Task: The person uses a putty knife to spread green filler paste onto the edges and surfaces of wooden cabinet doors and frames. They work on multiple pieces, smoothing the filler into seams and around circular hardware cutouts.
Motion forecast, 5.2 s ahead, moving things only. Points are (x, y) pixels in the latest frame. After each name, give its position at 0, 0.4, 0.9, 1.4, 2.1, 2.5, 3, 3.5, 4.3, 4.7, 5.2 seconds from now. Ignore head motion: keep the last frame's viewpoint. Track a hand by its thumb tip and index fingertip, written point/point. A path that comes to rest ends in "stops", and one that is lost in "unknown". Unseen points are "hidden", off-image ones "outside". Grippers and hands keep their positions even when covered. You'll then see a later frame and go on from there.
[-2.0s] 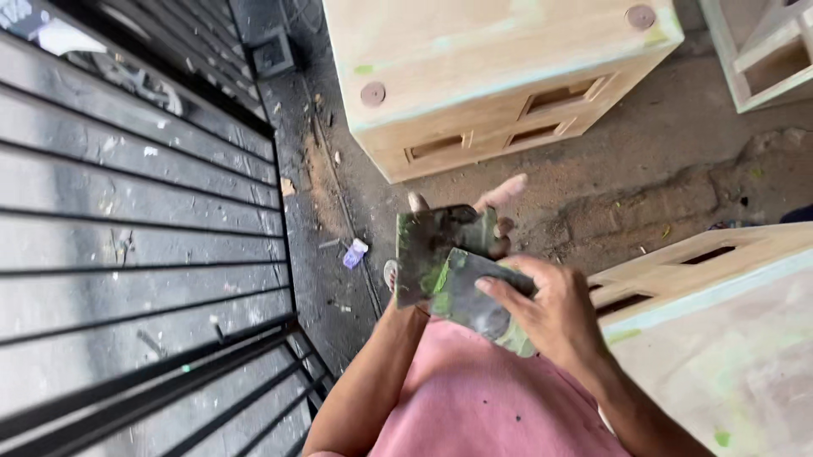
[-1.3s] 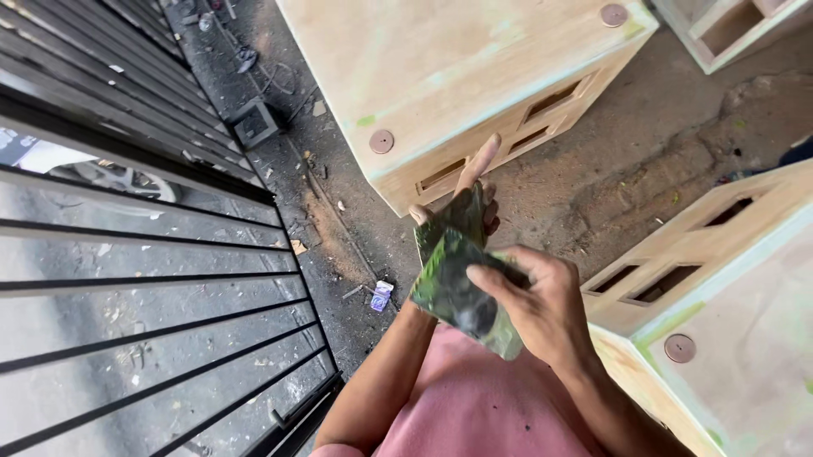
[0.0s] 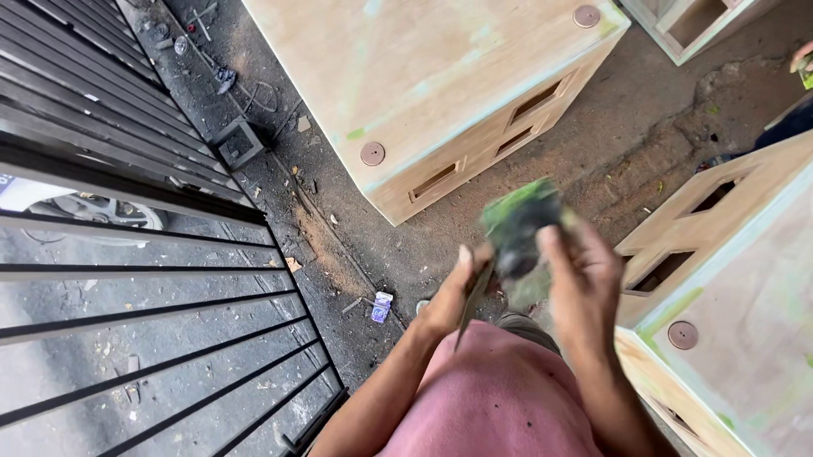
narrow metal putty scraper: (522, 236) (469, 192) (415, 165) (517, 200) (677, 115) (794, 27) outside outside outside outside outside
wide dark metal putty scraper: (474, 300) (451, 305) (458, 252) (644, 259) outside outside outside outside outside outside outside
left hand: (467, 242)/(507, 233) (449, 236)/(460, 252) (434, 208)/(437, 208) (499, 208)/(504, 198) (675, 109)/(670, 107) (804, 11)/outside outside outside outside outside outside
right hand: (537, 236)/(539, 223) (557, 231)/(554, 181) (475, 295)/(483, 255) (667, 260)/(671, 249) outside outside outside outside outside outside outside

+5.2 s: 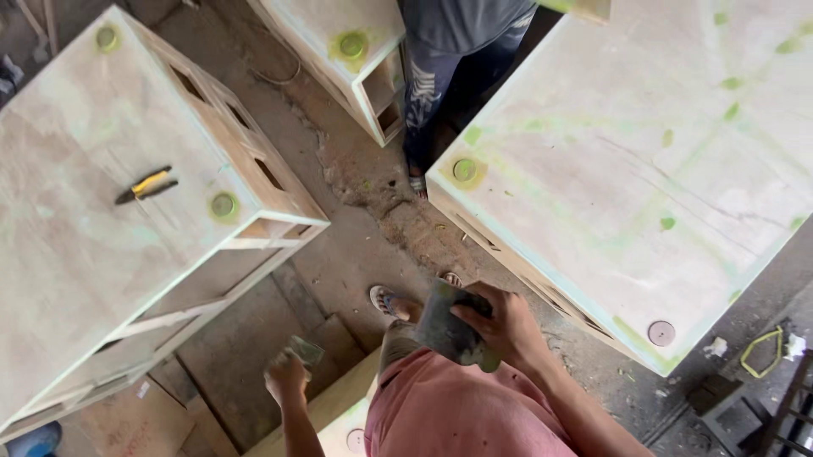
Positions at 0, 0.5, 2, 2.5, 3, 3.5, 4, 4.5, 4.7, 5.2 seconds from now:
narrow metal putty scraper: (297, 357) (342, 301) (371, 277) (344, 315) (358, 331) (367, 316) (364, 304) (376, 348) (381, 364) (371, 305)
wide dark metal putty scraper: (456, 325) (445, 325) (404, 356) (414, 361) (436, 362) (418, 372) (413, 374) (404, 351) (415, 287) (283, 227)
left hand: (296, 355)/(295, 362) (329, 266)/(385, 251) (337, 312)/(403, 195) (289, 308)/(397, 209) (303, 324)/(422, 223) (300, 333)/(401, 210) (322, 355)/(362, 203) (436, 227)/(410, 335) (322, 311)/(294, 336) (320, 265)/(334, 261)
right hand: (458, 307)/(462, 299) (446, 306)/(451, 297) (406, 326)/(420, 306) (418, 332)/(436, 311) (428, 336)/(444, 319) (414, 349)/(434, 334) (413, 343)/(434, 329) (411, 317)/(432, 299) (436, 263)/(459, 237) (472, 221)/(402, 196)

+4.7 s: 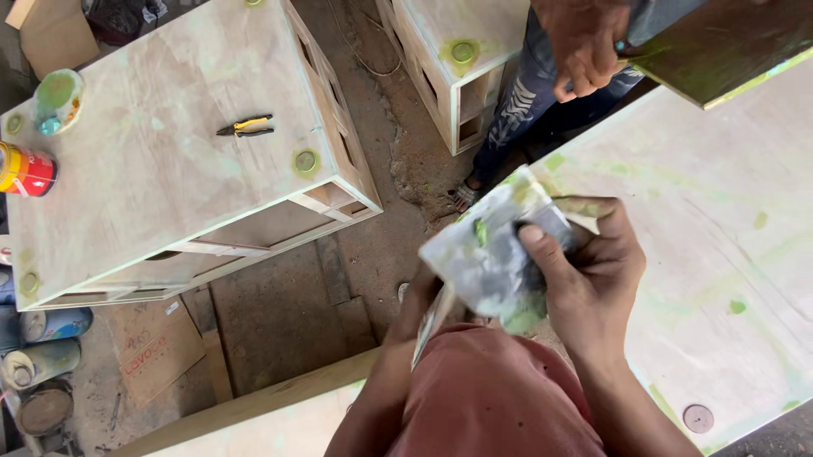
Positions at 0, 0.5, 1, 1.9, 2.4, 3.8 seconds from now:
narrow metal putty scraper: (432, 322) (432, 271) (531, 235) (509, 251) (485, 265) (386, 271)
wide dark metal putty scraper: (497, 251) (378, 177) (409, 177) (460, 314) (412, 259) (277, 302)
left hand: (395, 256)/(360, 274) (399, 221)/(412, 221) (407, 219)/(403, 212) (446, 292)/(455, 273) (389, 259)/(391, 247) (249, 288)/(259, 293)
right hand: (525, 233)/(552, 218) (566, 209)/(496, 177) (541, 221)/(535, 222) (505, 236)/(519, 219) (481, 261)/(495, 239) (379, 251)/(405, 198)

